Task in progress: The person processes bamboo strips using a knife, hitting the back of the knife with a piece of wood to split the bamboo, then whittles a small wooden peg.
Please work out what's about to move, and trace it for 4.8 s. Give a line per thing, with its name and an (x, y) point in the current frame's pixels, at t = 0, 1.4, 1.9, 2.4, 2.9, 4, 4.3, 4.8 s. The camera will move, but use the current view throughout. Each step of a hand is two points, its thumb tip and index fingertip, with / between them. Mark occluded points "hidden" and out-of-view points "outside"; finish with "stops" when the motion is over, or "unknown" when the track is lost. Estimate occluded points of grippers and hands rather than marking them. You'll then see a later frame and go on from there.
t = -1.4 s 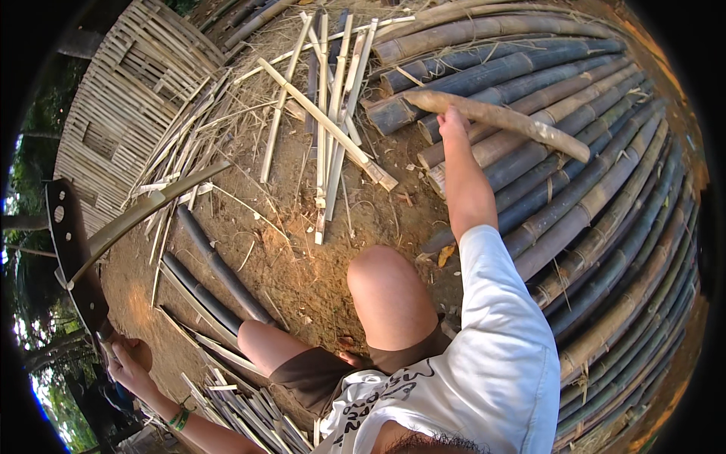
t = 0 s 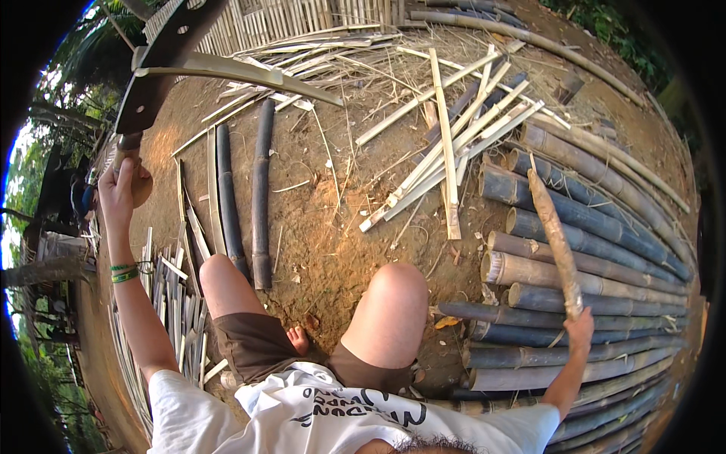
large knife with wooden handle: (143, 100) (237, 64) (231, 38) (273, 62) (276, 51) (289, 68) (295, 69) (245, 102)
wooden club: (558, 241) (324, 43) (312, 27) (341, 15) (338, 52) (372, 35) (382, 33) (531, 172)
dark bamboo strip: (244, 72) (277, 51) (267, 35) (314, 41) (318, 31) (331, 29) (335, 32) (223, 76)
left hand: (130, 159)/(138, 165) (217, 98)/(206, 90) (219, 70)/(205, 78) (242, 97)/(242, 87) (246, 81)/(246, 74) (264, 94)/(263, 91) (270, 99)/(268, 95) (246, 137)/(242, 141)
right hand: (569, 323)/(586, 308) (311, 210)/(364, 159) (313, 176)/(361, 132) (329, 163)/(371, 122) (337, 156)/(370, 127) (351, 158)/(389, 131) (350, 162)/(382, 134) (505, 219)/(525, 208)

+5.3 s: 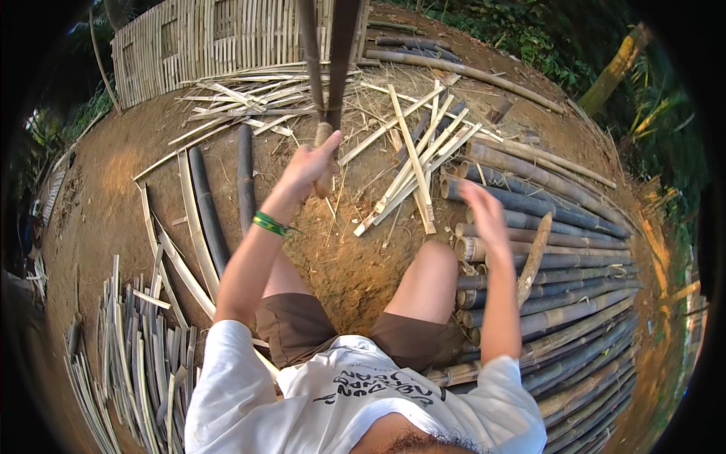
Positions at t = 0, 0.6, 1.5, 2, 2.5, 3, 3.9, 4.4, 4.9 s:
large knife with wooden handle: (326, 127) (366, 137) (340, 161) (342, 162) (341, 177) (338, 166) (333, 186) (342, 195) (344, 182)
dark bamboo strip: (336, 62) (373, 64) (319, 88) (307, 83) (326, 92) (289, 95) (317, 90) (296, 96) (278, 102)
left hand: (333, 134)/(329, 154) (364, 31)/(352, 25) outside/(292, 11) outside/(272, 7) outside/(309, 11) outside/(249, 18) outside unknown
right hand: (468, 186)/(465, 183) (361, 158)/(368, 169) (348, 208)/(357, 205) (350, 202)/(354, 196) (347, 214)/(353, 212) (352, 195)/(355, 188) (330, 207)/(338, 208) (342, 215)/(346, 215) (350, 203)/(351, 196)

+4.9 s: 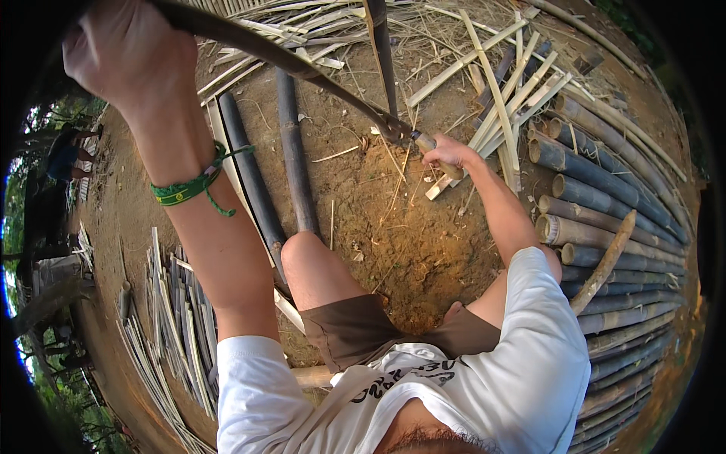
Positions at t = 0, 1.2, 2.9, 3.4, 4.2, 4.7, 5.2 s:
large knife with wooden handle: (416, 136) (400, 154) (400, 157) (393, 155) (394, 187) stops
dark bamboo strip: (301, 66) (287, 109) hidden (306, 75) (352, 72) (326, 55) (323, 58)
right hand: (423, 164)/(425, 154) (394, 162)/(409, 152) (401, 180)/(417, 171) (392, 184)/(406, 178) outside/(342, 2) (523, 26)/(451, 27) (618, 152)/(545, 121)

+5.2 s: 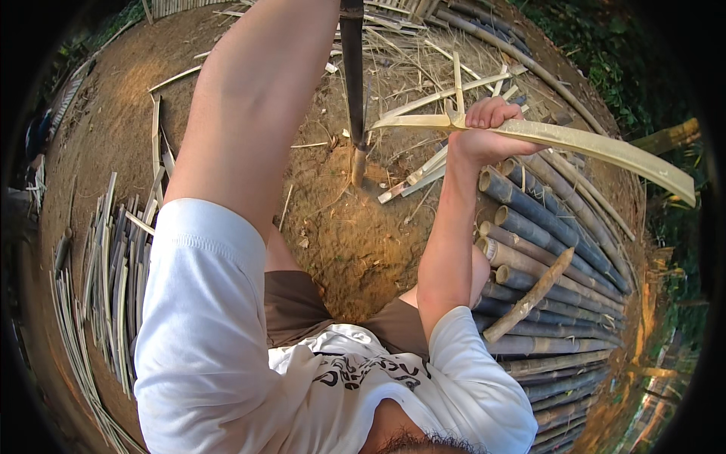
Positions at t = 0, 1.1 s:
dark bamboo strip: (352, 40) (371, 32)
right hand: (553, 152)/(497, 126) outside/(426, 11)

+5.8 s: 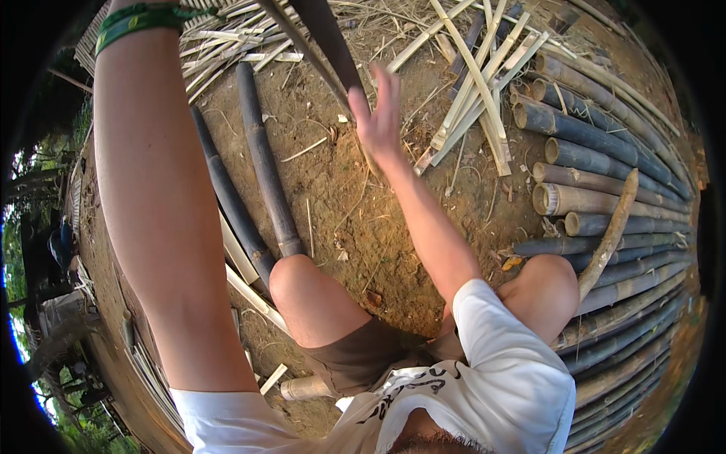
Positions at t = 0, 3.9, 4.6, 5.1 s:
large knife with wooden handle: (365, 145) (357, 118) (365, 124) (367, 125)
right hand: (347, 92)/(378, 65) (347, 152)/(355, 146) (366, 151)/(367, 144) (378, 145)/(377, 138)

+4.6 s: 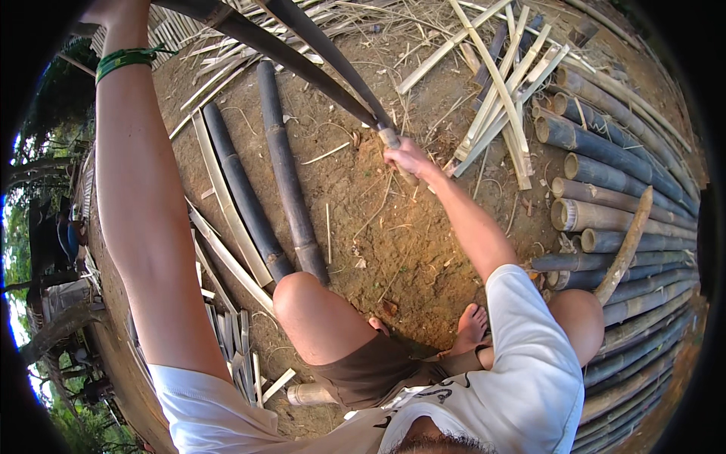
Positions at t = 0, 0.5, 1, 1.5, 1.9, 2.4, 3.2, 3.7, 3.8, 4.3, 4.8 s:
large knife with wooden handle: (385, 132) (386, 132) (383, 139) (358, 156) (366, 180) (379, 192) (377, 212) (381, 220) (383, 219) (385, 210) (389, 173)
dark bamboo strip: hidden hidden (228, 84) (195, 170) (266, 234) (325, 248) (310, 238) (315, 247) (316, 246) (288, 225) (271, 67)
right hand: (385, 159)/(386, 152) (397, 153)/(396, 147) (390, 159)/(391, 148) (363, 194)/(372, 189) (380, 222)/(378, 220) (391, 230)/(399, 212) (409, 238)/(406, 218) (414, 246)/(411, 231) (425, 236)/(419, 223) (374, 248)/(389, 239) (363, 203)/(372, 203)

